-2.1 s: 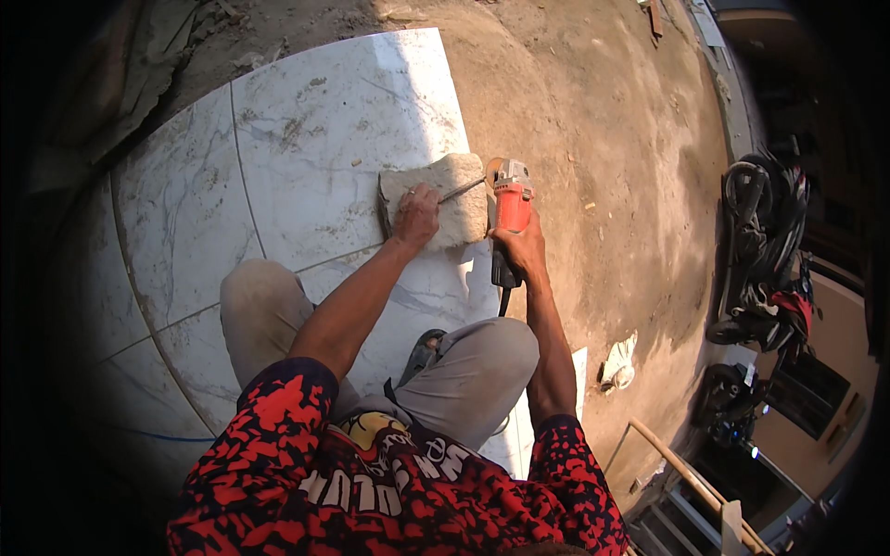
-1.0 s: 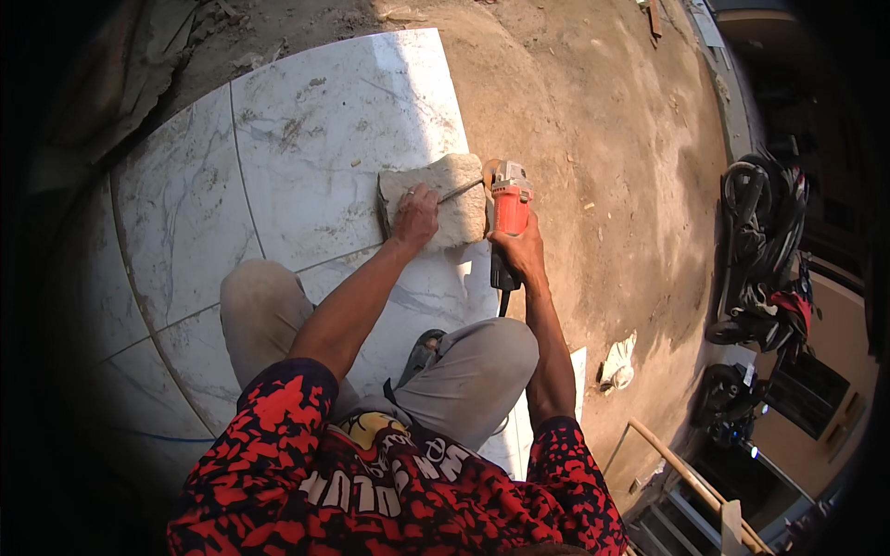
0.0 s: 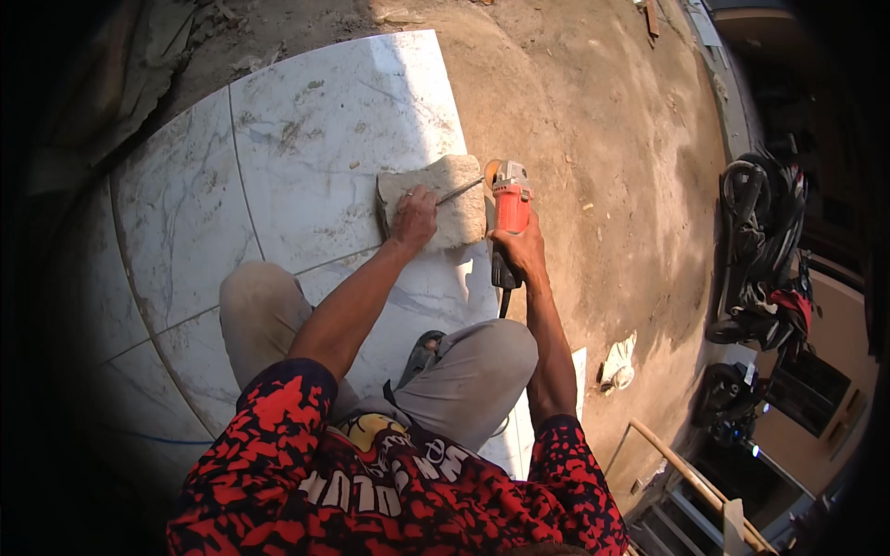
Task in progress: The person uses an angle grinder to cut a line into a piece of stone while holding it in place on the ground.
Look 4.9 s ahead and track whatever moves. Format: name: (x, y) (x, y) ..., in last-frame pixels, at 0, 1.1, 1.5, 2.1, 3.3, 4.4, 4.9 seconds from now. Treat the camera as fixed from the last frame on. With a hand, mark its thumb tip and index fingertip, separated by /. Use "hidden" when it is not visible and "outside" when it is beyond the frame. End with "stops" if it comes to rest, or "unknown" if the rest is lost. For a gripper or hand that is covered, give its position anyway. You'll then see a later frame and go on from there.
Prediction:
red angle grinder: (512, 214) (510, 215) (514, 213) (512, 213) (513, 212) (510, 213) (543, 243)
right hand: (494, 235)/(523, 207) (493, 236)/(522, 206) (495, 233)/(524, 205) (495, 234)/(523, 205) (495, 233)/(523, 204) (493, 234)/(522, 206) (525, 257)/(545, 237)

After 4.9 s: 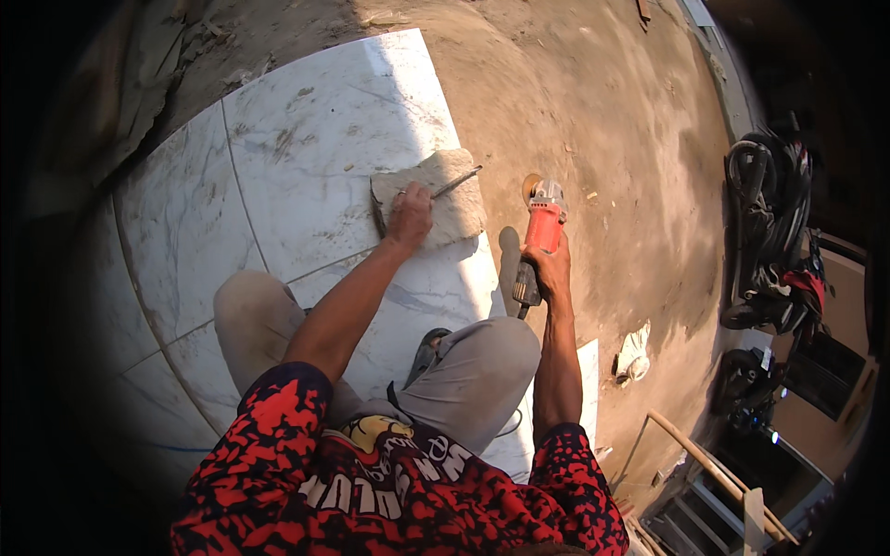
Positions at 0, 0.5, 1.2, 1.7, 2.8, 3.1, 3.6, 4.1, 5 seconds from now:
red angle grinder: (542, 232) (535, 241) (503, 206) stops
right hand: (525, 248)/(545, 226) (520, 255)/(542, 232) (484, 228)/(514, 197) stops

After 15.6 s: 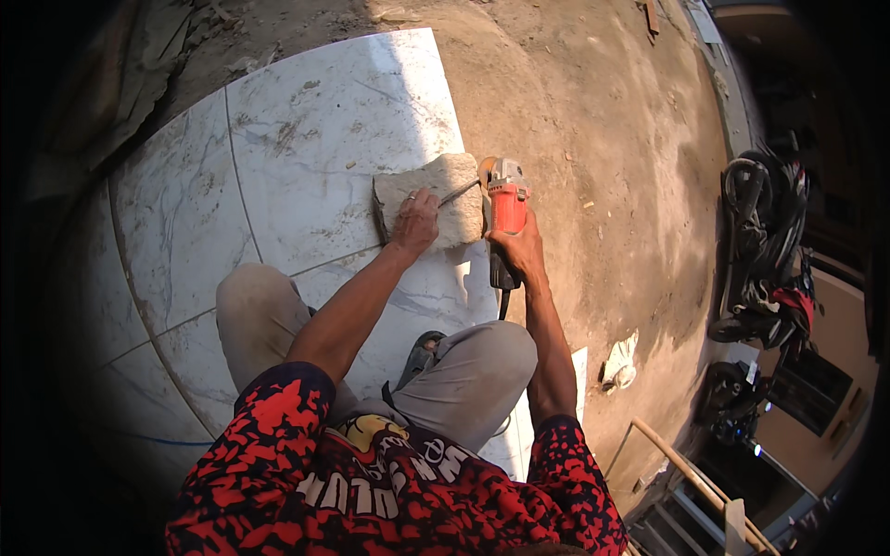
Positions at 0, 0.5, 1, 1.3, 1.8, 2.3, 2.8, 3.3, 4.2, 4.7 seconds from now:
red angle grinder: (508, 213) (510, 210) (506, 214) (507, 213) (509, 213) (508, 214) (512, 210) (514, 210) (550, 274) (545, 268)

